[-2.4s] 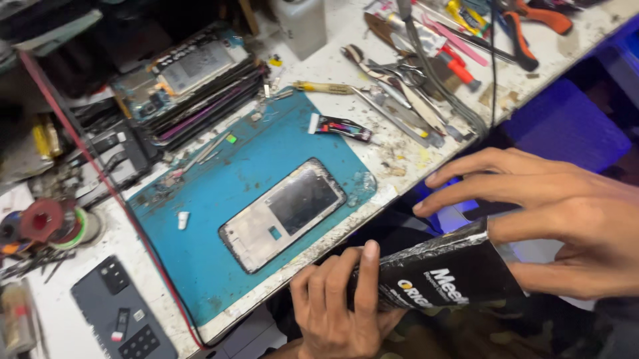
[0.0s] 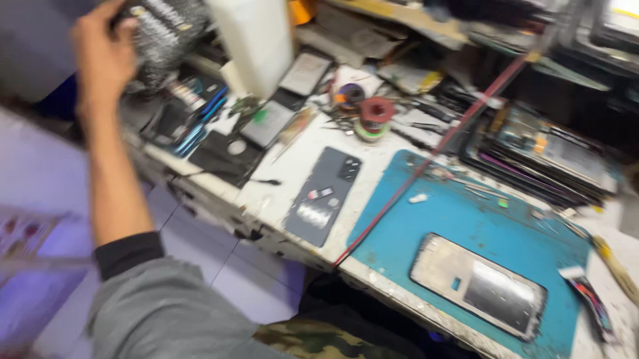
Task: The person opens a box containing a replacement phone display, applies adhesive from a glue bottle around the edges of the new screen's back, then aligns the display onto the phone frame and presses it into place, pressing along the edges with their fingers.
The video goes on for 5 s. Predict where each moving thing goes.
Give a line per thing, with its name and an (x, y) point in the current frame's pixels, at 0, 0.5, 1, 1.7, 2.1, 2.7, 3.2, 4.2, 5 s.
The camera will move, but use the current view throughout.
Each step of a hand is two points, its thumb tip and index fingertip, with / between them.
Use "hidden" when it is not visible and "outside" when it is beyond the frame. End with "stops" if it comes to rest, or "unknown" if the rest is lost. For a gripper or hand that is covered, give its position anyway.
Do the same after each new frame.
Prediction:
gold-backed replacement display with orange ribbon cable: hidden outside outside (515, 274) (550, 330) (443, 265) (532, 356) outside outside
black glue tube with white nozzle: (589, 301) (589, 301) (589, 301) (589, 301) (584, 302) (578, 303) outside outside outside

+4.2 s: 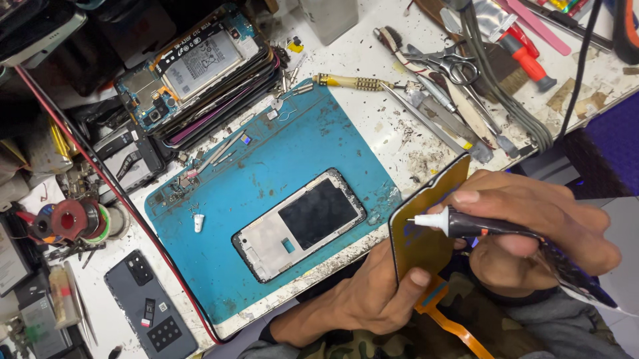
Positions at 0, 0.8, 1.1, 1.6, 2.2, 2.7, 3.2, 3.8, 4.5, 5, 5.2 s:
gold-backed replacement display with orange ribbon cable: (427, 227) (427, 231) (426, 231) (428, 232) (429, 236) (425, 237) (421, 230) (423, 230) (415, 222) stops
black glue tube with white nozzle: (514, 234) (509, 235) (509, 241) (506, 248) (506, 255) (529, 244) (489, 263) (490, 260) (473, 279) (471, 275) (472, 272)
left hand: (427, 270)/(443, 242) (427, 281)/(443, 245) (430, 282)/(441, 248) (430, 285)/(436, 251) (432, 284)/(437, 249) (400, 298)/(441, 238) (349, 321)/(445, 243) (353, 325)/(445, 237) (336, 305)/(434, 231) (332, 312)/(442, 242) (331, 310)/(444, 249)
right hand: (520, 254)/(486, 199) (506, 253)/(479, 199) (501, 258)/(481, 205) (481, 242)/(466, 210) (475, 262)/(467, 214) (498, 265)/(482, 217) (449, 261)/(440, 233) (441, 262)/(440, 229) (445, 289)/(425, 249) (439, 277)/(424, 243) (443, 269)/(429, 241)

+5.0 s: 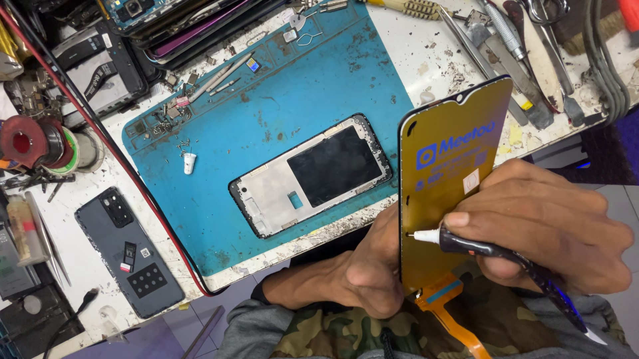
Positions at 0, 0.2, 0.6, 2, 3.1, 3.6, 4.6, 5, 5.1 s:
gold-backed replacement display with orange ribbon cable: (448, 189) (447, 186) (445, 180) (436, 165) (360, 165) (379, 175) (392, 197) stops
black glue tube with white nozzle: (505, 253) (504, 250) (500, 293) (506, 293) (527, 282) (582, 264) (549, 236) stops
left hand: (345, 279)/(468, 214) (344, 277)/(467, 220) (335, 262)/(474, 176) (295, 240)/(462, 166) (236, 264)/(419, 217) (242, 259)/(431, 176) (262, 284)/(436, 198) (261, 284)/(431, 186) (262, 282)/(435, 190)
right hand: (474, 253)/(458, 214) (477, 245)/(462, 211) (478, 303)/(453, 248) (477, 295)/(454, 253) (507, 301)/(482, 239) (537, 272)/(526, 226) (515, 256)/(515, 206) (518, 262)/(511, 209) (522, 257)/(511, 209)

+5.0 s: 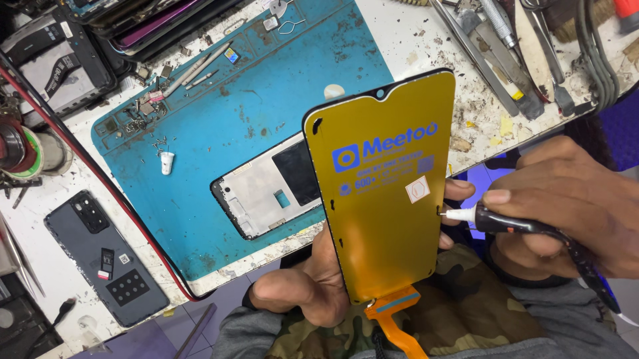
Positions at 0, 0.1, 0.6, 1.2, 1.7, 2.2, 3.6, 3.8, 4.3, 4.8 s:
gold-backed replacement display with orange ribbon cable: (383, 192) (382, 194) (394, 213) (392, 211) (398, 216) (400, 226) (390, 212) (374, 179) (380, 173) (234, 226)
black glue tube with white nozzle: (539, 228) (538, 232) (571, 202) (560, 200) (584, 207) (594, 173) outside outside (539, 19) (295, 173)
left hand: (247, 291)/(422, 180) (248, 289)/(426, 184) (258, 300)/(443, 240) (260, 300)/(440, 248) (269, 298)/(434, 219) (281, 311)/(436, 227) (277, 268)/(431, 202) (282, 200)/(425, 165) (294, 186)/(409, 142) (181, 271)/(255, 148)
right hand: (508, 253)/(501, 201) (512, 248)/(502, 201) (543, 220)/(524, 171) (544, 218)/(520, 169) (585, 227)/(541, 172) (614, 191)/(556, 138) outside/(601, 107) outside/(579, 86) (527, 7)/(494, 54) (235, 165)/(323, 189)

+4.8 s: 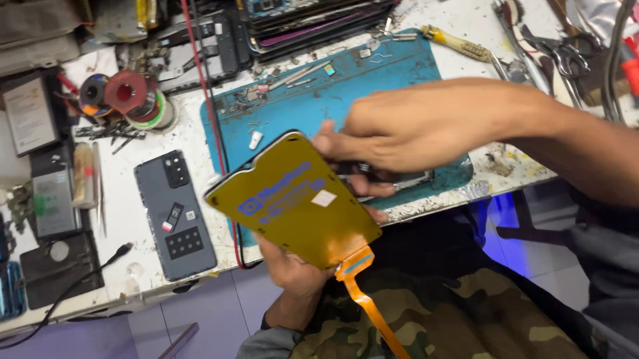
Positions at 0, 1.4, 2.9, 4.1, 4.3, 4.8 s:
gold-backed replacement display with orange ribbon cable: (298, 202) (194, 250) (288, 184) (351, 158) (369, 152) (382, 137)
black glue tube with white nozzle: (359, 168) (218, 188) (346, 169) (414, 132) (433, 129) (450, 121)
small white glue cap: (256, 140) hidden (450, 177) (452, 149) (459, 147) (514, 124)
left hand: (252, 225)/(324, 145) (167, 288)/(195, 197) (245, 186)/(309, 135) (294, 162)/(387, 108) (310, 153)/(401, 97) (326, 141)/(408, 89)
right hand: (317, 148)/(375, 190) (313, 133)/(283, 129) (454, 191)/(448, 172) (432, 138)/(439, 132) (452, 141)/(455, 154) (462, 133)/(471, 133)

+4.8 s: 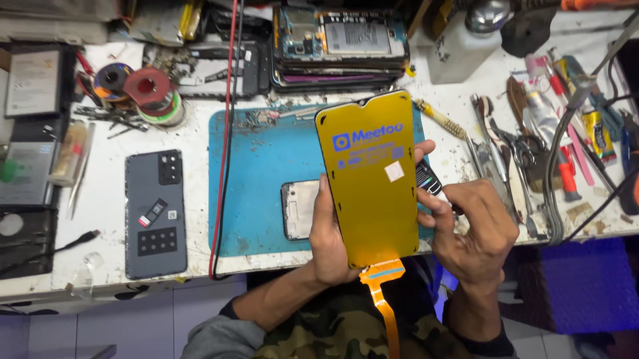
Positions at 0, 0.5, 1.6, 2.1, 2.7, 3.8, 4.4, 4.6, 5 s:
gold-backed replacement display with orange ribbon cable: (370, 179) (382, 204) (512, 225) (546, 242) (573, 262) (530, 252) (516, 256) (512, 262) (496, 263)
black glue tube with white nozzle: (427, 179) (491, 144) (482, 138) stops
small white glue cap: (476, 194) (516, 186) hidden (503, 172) stops
silver and black phone frame: (305, 209) (305, 209) (305, 209) (305, 209) (305, 209) (386, 194) (384, 193) (383, 195) (371, 202)
left hand: (321, 172)/(398, 145) (329, 196)/(417, 176) (494, 309)/(468, 201) (386, 353)/(397, 265) (303, 263)/(279, 164) (383, 279)/(332, 164) (387, 279)/(328, 163) (384, 278)/(323, 162) (375, 288)/(318, 170)
right hand: (435, 192)/(442, 194) (516, 189)/(521, 184) (485, 271)/(496, 215) (499, 276)/(524, 206) (513, 296)/(550, 208) (520, 271)/(546, 194) (496, 287)/(516, 192) (489, 294)/(496, 191) (498, 312)/(476, 201)

